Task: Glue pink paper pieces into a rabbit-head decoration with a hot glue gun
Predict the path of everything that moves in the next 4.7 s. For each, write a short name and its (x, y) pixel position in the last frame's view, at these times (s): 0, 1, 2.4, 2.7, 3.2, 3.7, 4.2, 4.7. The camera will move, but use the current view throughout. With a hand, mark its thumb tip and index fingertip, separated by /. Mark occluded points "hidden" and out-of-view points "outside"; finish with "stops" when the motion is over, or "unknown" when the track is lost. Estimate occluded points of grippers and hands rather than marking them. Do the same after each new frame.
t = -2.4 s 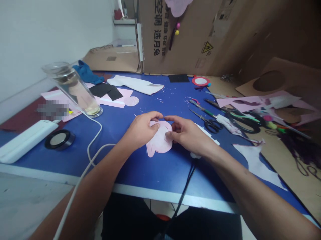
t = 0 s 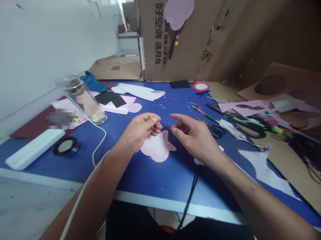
left hand: (162, 118)/(160, 121) (155, 143)/(160, 144) (156, 144)/(164, 141) (160, 145)/(165, 147) (157, 148)/(164, 151) (160, 148)/(166, 150) (160, 151)/(165, 153) (164, 151)/(166, 151)
right hand: (176, 130)/(168, 117) (190, 153)/(172, 145) (178, 155)/(169, 145) (179, 154)/(168, 145) (195, 141)/(179, 134) unknown

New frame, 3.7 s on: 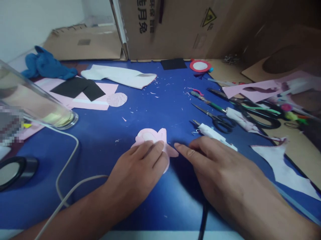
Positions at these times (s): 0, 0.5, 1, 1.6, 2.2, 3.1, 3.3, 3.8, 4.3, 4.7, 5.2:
left hand: (156, 159)/(165, 156) (157, 161)/(163, 160) (162, 162)/(164, 158) (148, 157)/(159, 161) (151, 160)/(161, 159) (153, 160)/(162, 161) (154, 160)/(163, 160) (155, 160)/(163, 160) (159, 162)/(162, 161) stops

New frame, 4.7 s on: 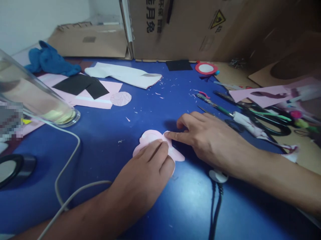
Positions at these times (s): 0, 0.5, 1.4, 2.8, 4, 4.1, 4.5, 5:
pink paper rabbit-head cutout: (154, 149) (154, 149) (155, 149) (155, 150) (155, 148) (156, 147) (153, 145) (154, 141)
white hot glue gun: (219, 175) (219, 175) (219, 175) (219, 175) (219, 175) (231, 149) (225, 151) (272, 174)
left hand: (165, 165)/(167, 164) (164, 166)/(166, 163) (163, 166)/(167, 161) (165, 167)/(169, 160) (154, 164)/(169, 163) (152, 163)/(169, 162) (146, 156)/(164, 157) (162, 160)/(167, 153)
right hand: (185, 136)/(168, 138) (185, 133)/(167, 135) (176, 124)/(169, 112) (176, 136)/(160, 132) (229, 166)/(236, 166) (218, 164)/(231, 164) (220, 160)/(228, 152) (246, 185)/(231, 169)

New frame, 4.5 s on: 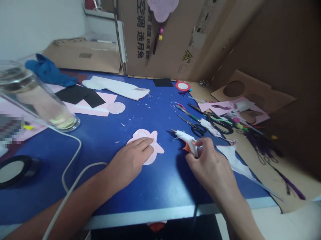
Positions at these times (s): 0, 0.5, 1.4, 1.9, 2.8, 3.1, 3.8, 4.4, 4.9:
pink paper rabbit-head cutout: (144, 145) (144, 141) (147, 136) stops
white hot glue gun: (189, 142) (195, 143) (197, 142) (191, 123) (183, 120) (183, 119) (182, 119) (182, 121) (195, 146)
left hand: (139, 153)/(153, 154) (151, 155)/(155, 150) (153, 151)/(152, 147) (151, 155)/(151, 145) (152, 152)/(151, 150) (152, 152)/(151, 151) (152, 147)/(151, 148) (149, 145)/(150, 148) (148, 146)/(150, 150)
right hand: (192, 152)/(197, 147) (198, 159)/(196, 155) (190, 147)/(197, 161) (194, 126)/(185, 131) (184, 122)/(178, 126) (185, 122)/(178, 125) (183, 122)/(176, 126) (179, 125)/(174, 127) (189, 156)/(185, 161)

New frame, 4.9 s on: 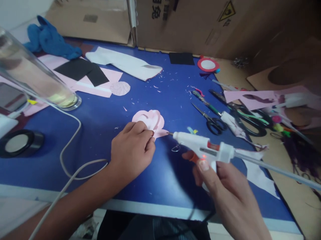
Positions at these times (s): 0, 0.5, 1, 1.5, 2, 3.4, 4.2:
white hot glue gun: (205, 149) (182, 145) (179, 144) (180, 144) (179, 144) (209, 148) (209, 150)
left hand: (148, 137)/(150, 140) (149, 137)/(151, 140) (149, 137)/(151, 140) (149, 137)/(151, 140) (149, 137)/(151, 140) (150, 140)/(151, 138) (151, 147)/(154, 141)
right hand: (194, 159)/(188, 161) (177, 155)/(176, 159) (174, 153)/(179, 165) (175, 154)/(176, 160) (175, 154)/(175, 160) (200, 155)/(197, 171) (200, 157)/(195, 172)

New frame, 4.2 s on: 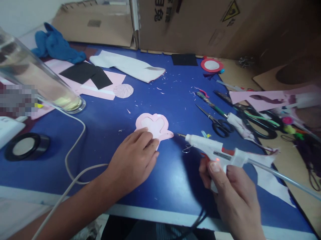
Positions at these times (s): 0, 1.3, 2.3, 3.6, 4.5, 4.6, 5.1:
left hand: (156, 150)/(159, 143) (159, 151)/(162, 140) (159, 151)/(159, 141) (166, 157)/(165, 148) stops

